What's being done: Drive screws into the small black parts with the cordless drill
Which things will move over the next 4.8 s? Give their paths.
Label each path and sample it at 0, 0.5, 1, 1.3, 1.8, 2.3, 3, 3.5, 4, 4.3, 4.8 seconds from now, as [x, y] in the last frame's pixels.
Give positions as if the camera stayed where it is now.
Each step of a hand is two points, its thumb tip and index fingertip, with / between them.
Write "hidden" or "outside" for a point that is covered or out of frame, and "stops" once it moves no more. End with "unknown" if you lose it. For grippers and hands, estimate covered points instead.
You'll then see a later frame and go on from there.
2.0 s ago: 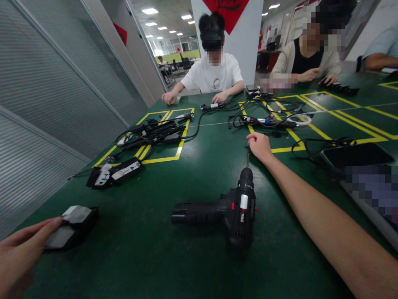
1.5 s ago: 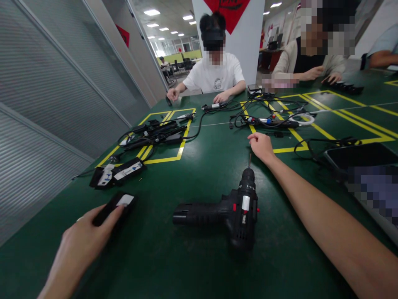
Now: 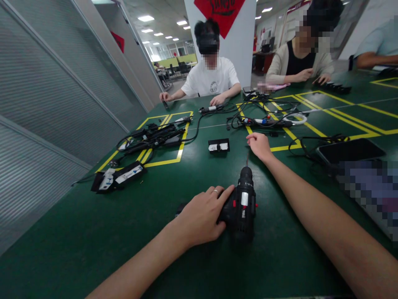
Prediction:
black cordless drill: [236, 211] [243, 184] [263, 155] [269, 156] [270, 158] [271, 165] [266, 169] [264, 171] [259, 171] [263, 166] [258, 169]
left hand: [224, 224]/[236, 187] [241, 206]/[233, 170] [265, 181]/[253, 144] [229, 158]/[232, 151] [222, 145]/[223, 143] [223, 145]/[224, 143] [223, 148]/[224, 144] stops
right hand: [253, 139]/[247, 139] [267, 153]/[261, 148] [249, 163]/[245, 148] [255, 161]/[251, 155] [256, 158]/[253, 160] [253, 166]/[250, 169] [245, 173]/[252, 184] [241, 182]/[240, 179] [240, 180]/[252, 194] [245, 170]/[249, 183] [241, 179]/[242, 178]

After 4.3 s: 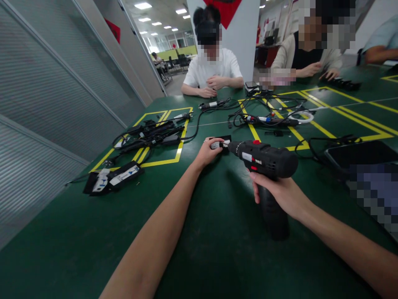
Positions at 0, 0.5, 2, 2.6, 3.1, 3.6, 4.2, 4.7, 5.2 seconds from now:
right hand: [250, 176]/[254, 190] [245, 186]/[245, 184] [251, 189]/[249, 183] stops

